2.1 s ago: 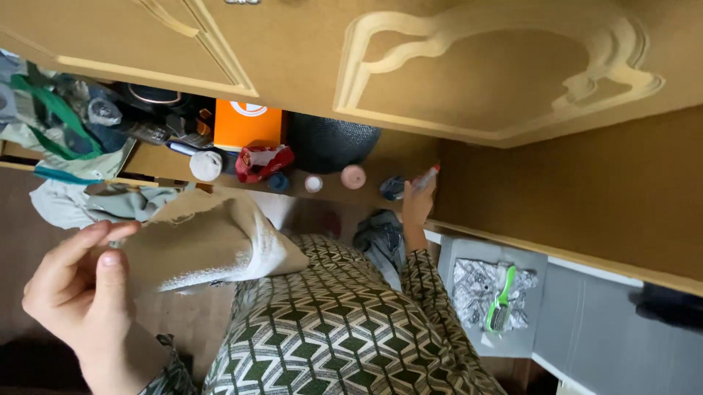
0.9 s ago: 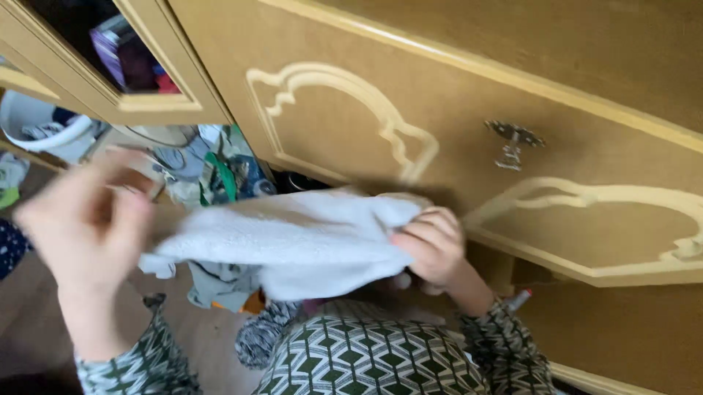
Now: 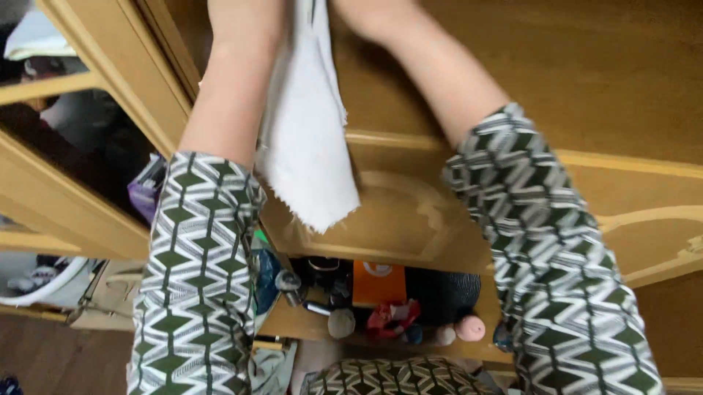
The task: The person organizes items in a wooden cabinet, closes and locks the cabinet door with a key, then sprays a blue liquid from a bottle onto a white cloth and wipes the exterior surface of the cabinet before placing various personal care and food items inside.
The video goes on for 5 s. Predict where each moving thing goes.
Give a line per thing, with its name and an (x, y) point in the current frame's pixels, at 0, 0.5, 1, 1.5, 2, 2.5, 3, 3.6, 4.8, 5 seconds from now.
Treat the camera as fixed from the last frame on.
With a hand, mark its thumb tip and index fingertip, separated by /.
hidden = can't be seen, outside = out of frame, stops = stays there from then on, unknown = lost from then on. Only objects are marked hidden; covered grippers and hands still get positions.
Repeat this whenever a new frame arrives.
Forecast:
white cloth: (305, 121) (326, 86) (345, 93) (438, 66) (475, 59) (363, 49) (350, 81) (522, 76) (660, 95) (700, 114)
left hand: (289, 30)/(272, 6) (348, 101)/(299, 49) (362, 116)/(339, 59) (419, 79)/(438, 66) (505, 98)/(503, 55) (358, 72)/(360, 53) (381, 108)/(367, 69) (561, 124)/(539, 76) (686, 155)/(692, 106) outside

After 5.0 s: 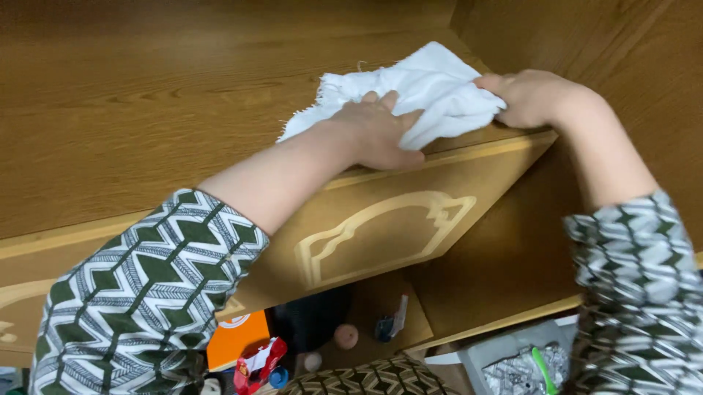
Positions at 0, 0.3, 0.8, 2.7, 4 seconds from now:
white cloth: (401, 99) (394, 121) (250, 148) outside outside
left hand: (416, 159)/(415, 111) (385, 187)/(401, 139) (211, 196)/(232, 160) outside outside
right hand: (495, 118)/(472, 86) (491, 150)/(471, 106) (352, 167)/(331, 142) outside outside

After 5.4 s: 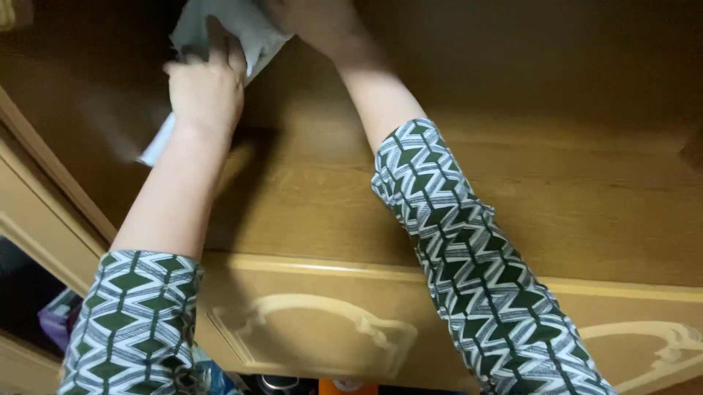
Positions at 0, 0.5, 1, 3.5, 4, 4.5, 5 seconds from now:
white cloth: (225, 44) (298, 30) (450, 42) (571, 40) (567, 107) outside (668, 141)
left hand: (231, 72)/(231, 37) (311, 76)/(315, 26) (453, 72)/(478, 26) (568, 63)/(575, 37) (556, 144)/(552, 133) (701, 122)/outside (657, 183)/(663, 157)

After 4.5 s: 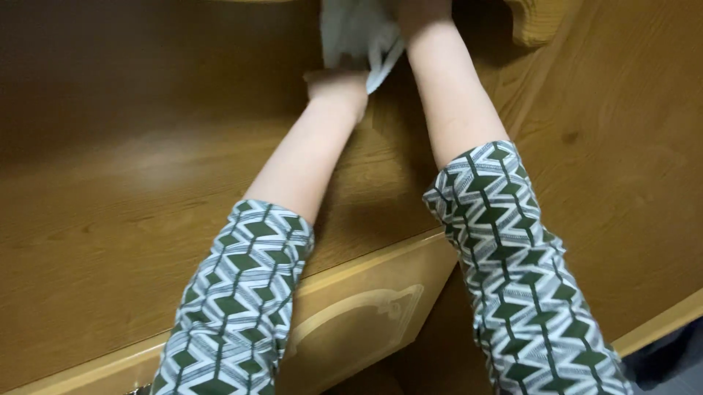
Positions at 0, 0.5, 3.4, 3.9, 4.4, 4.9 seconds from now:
white cloth: (360, 38) (348, 124) outside outside outside outside
left hand: (353, 104)/(355, 83) (351, 160)/(350, 136) outside outside outside outside
right hand: (378, 20)/(383, 16) (400, 103)/(403, 91) outside outside outside outside

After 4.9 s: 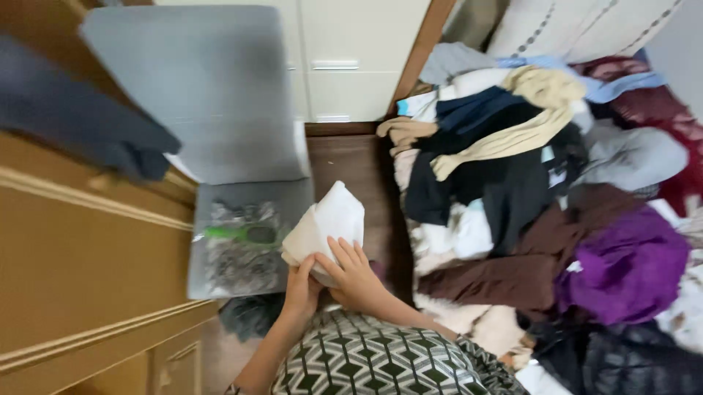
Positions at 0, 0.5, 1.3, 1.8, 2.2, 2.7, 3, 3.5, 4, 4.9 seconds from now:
white cloth: (326, 228) (365, 122) outside outside hidden hidden hidden hidden hidden hidden
green hairbrush in clear wrapper: (245, 234) (245, 234) (245, 234) (245, 234) (245, 234) (245, 234) (293, 231) (295, 234) (327, 371) outside
left hand: (309, 256)/(307, 243) (351, 170)/(342, 158) (311, 33)/(298, 22) (340, 157)/(330, 158) (385, 225)/(379, 225) (384, 228)/(376, 229) (351, 227)/(348, 235) (351, 222)/(346, 228) (364, 327)/(353, 329) outside
right hand: (332, 286)/(317, 254) (382, 182)/(365, 160) outside (298, 98)/(294, 101) (335, 191)/(330, 198) (345, 216)/(342, 210) (341, 221)/(334, 213) (338, 216)/(335, 219) (351, 309)/(343, 317) outside

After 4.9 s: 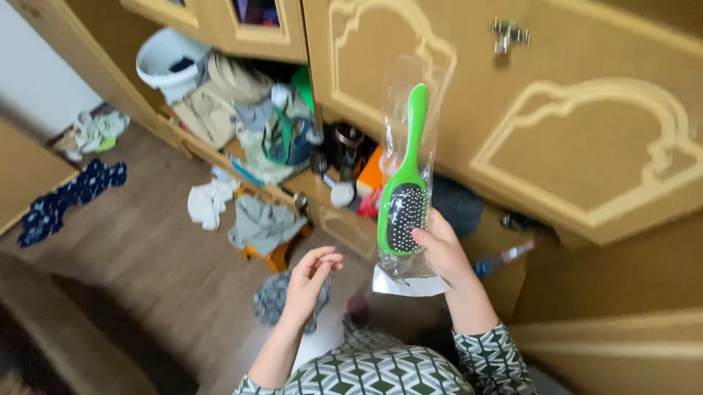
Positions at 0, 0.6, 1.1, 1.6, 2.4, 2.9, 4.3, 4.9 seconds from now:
green hairbrush in clear wrapper: (408, 181) outside outside outside hidden hidden outside outside
pink aerosol can with white cap: (409, 240) (409, 240) (409, 240) (409, 240) (409, 240) (428, 248) outside outside
left hand: (327, 263)/(333, 251) (301, 45)/(302, 20) outside outside (388, 210)/(395, 212) (420, 262)/(422, 248) outside outside
right hand: (412, 231)/(406, 207) outside outside outside (432, 237)/(438, 233) (426, 252)/(428, 240) outside outside

